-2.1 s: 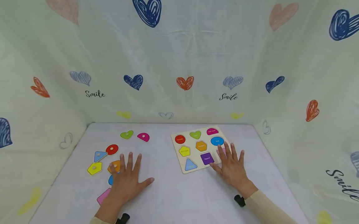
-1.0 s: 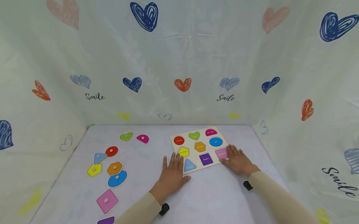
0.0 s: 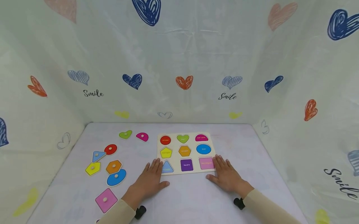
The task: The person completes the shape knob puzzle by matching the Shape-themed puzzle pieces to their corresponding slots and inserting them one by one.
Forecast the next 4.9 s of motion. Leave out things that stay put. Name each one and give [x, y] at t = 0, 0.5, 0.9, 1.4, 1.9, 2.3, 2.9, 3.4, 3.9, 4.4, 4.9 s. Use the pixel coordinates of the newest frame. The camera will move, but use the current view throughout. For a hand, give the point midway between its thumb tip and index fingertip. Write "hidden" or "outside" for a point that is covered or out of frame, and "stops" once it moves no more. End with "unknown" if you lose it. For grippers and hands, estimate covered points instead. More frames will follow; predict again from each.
wooden shape puzzle board: [185, 151] [179, 158] [177, 162] stops
red circle puzzle piece: [111, 149] [111, 149] [111, 149] [111, 149] [111, 149] [111, 149] [111, 149] [111, 149] [112, 149] [113, 148] [119, 147]
left hand: [164, 176] [156, 186] [153, 191] unknown

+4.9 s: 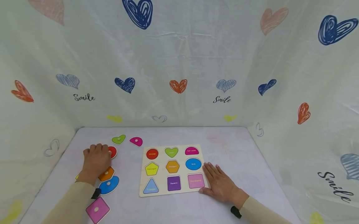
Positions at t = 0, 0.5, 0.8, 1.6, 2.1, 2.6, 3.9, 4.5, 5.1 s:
red circle puzzle piece: [111, 152] [113, 152] [116, 151] [135, 147] [148, 149] [151, 151] [153, 152] stops
left hand: [103, 155] [105, 155] [109, 154] [128, 149] [143, 150] [146, 152] stops

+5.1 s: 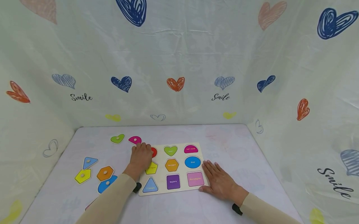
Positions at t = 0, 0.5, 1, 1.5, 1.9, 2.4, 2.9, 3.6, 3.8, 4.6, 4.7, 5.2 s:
green heart puzzle piece: [117, 139] [117, 139] [117, 139] [119, 138] [120, 137] [120, 138] [120, 138] [120, 138] [121, 137] [123, 139] [123, 139] [129, 139]
left hand: [147, 154] [146, 155] [141, 150] [122, 140] [113, 137] [113, 139] [113, 139] [112, 140] [113, 140] [116, 142] [116, 142] [121, 142]

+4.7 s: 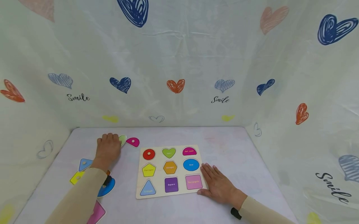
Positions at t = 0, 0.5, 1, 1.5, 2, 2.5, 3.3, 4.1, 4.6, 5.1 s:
green heart puzzle piece: [121, 140] [127, 140] [135, 141] [144, 143] [151, 144] [158, 146] [166, 149] [169, 151] stops
left hand: [113, 143] [119, 144] [128, 144] [138, 144] [146, 146] [152, 148] [160, 149] [163, 152] stops

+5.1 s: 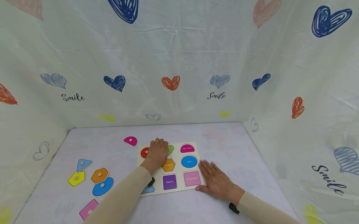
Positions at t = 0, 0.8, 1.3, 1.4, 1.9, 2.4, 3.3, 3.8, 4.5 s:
left hand: [163, 151] [163, 152] [163, 152] [163, 152] [163, 152] [163, 152] [140, 137] [126, 137] [126, 140]

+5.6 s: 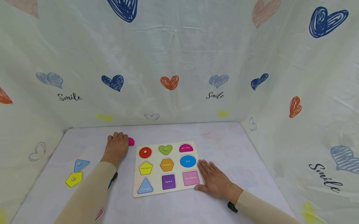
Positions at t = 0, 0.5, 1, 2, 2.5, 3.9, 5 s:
magenta semicircle puzzle piece: [129, 142] [129, 142] [130, 142] [140, 140] [150, 140] [170, 143] [181, 146]
left hand: [120, 143] [119, 144] [121, 144] [132, 144] [142, 143] [164, 146] [175, 147]

